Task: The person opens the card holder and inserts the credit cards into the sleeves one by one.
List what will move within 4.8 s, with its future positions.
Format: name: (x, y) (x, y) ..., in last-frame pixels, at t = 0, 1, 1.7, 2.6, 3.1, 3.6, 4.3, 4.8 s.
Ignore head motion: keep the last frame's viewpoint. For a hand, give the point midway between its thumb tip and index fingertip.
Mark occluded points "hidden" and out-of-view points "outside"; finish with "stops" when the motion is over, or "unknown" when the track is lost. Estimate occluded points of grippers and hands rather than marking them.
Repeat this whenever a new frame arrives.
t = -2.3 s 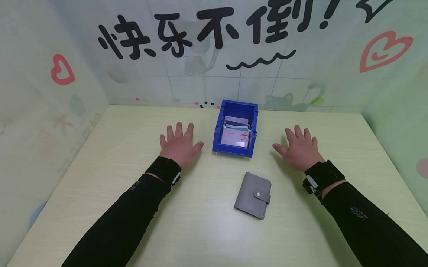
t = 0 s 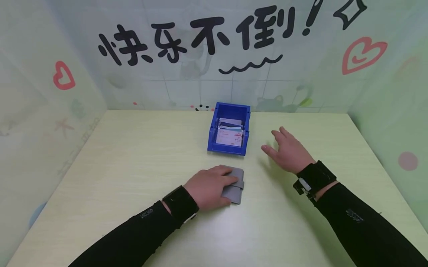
gray card holder: (231, 185) (219, 180) (220, 179) stops
blue plastic card bin: (229, 129) (231, 129) (268, 134) (282, 135) stops
pale pink floral credit card: (229, 138) (231, 138) (265, 143) (274, 143) (279, 146) stops
left hand: (231, 188) (224, 182) (224, 181) (224, 178) (222, 172) stops
right hand: (263, 139) (239, 136) (273, 144) (268, 151) (222, 179) stops

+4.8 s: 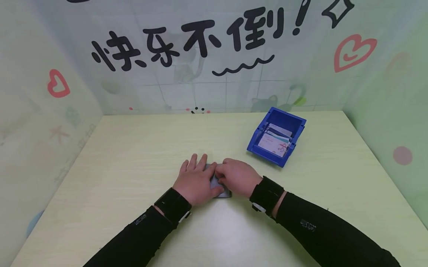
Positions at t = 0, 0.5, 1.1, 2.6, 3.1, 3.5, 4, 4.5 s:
left hand: (217, 174) (216, 174) (230, 182) (212, 170) (199, 172) (214, 177) (231, 177) (234, 176)
right hand: (217, 180) (227, 178) (238, 183) (252, 181) (252, 181) (251, 180) (252, 170) (252, 173)

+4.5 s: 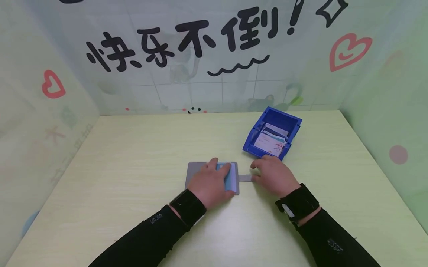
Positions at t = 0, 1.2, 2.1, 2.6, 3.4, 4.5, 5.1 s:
left hand: (229, 176) (228, 180) (221, 176) (210, 172) (198, 175) (229, 180) (228, 179)

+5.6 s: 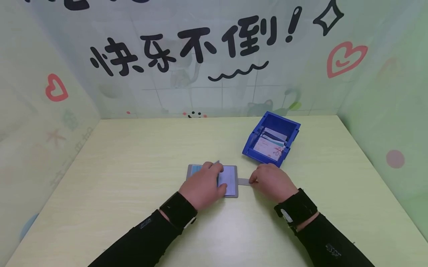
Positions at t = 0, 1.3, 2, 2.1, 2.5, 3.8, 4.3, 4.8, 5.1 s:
pale pink floral credit card: (267, 150) (267, 150) (267, 150) (267, 150) (258, 145) (257, 146) (257, 145) (259, 146) (261, 145)
left hand: (220, 176) (202, 162) stops
right hand: (247, 183) (246, 162) (259, 143) (258, 143) (260, 147) (260, 146) (260, 144) (260, 143) (261, 136)

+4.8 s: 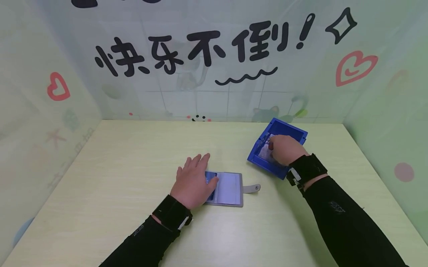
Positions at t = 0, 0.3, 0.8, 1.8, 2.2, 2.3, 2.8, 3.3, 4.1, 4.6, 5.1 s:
pale pink floral credit card: (267, 153) (272, 153) (252, 152) (216, 172) (211, 180) (211, 180) (211, 183) (211, 184) (216, 185) (221, 186) (224, 187)
left hand: (210, 165) (211, 165) (215, 161) (208, 160) (204, 167) (204, 168) (204, 170) (204, 171) (209, 173) (213, 176) (216, 178)
right hand: (266, 149) (268, 143) (252, 147) (234, 180) (234, 189) (234, 189) (233, 191) (234, 190) (233, 190) (234, 189) (236, 186)

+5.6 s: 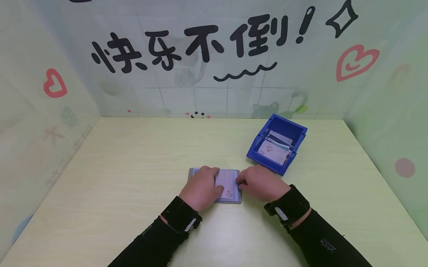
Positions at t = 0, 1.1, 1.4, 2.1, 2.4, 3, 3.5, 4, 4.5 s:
pale pink floral credit card: (226, 185) (230, 185) (230, 185) (215, 179) (209, 176) (207, 182) stops
left hand: (218, 178) (227, 182) (228, 181) (213, 174) (205, 172) (201, 173) (198, 172) (196, 174) (198, 177)
right hand: (234, 184) (234, 186) (234, 186) (234, 186) (234, 186) (234, 186) (234, 186) (233, 186) (250, 156)

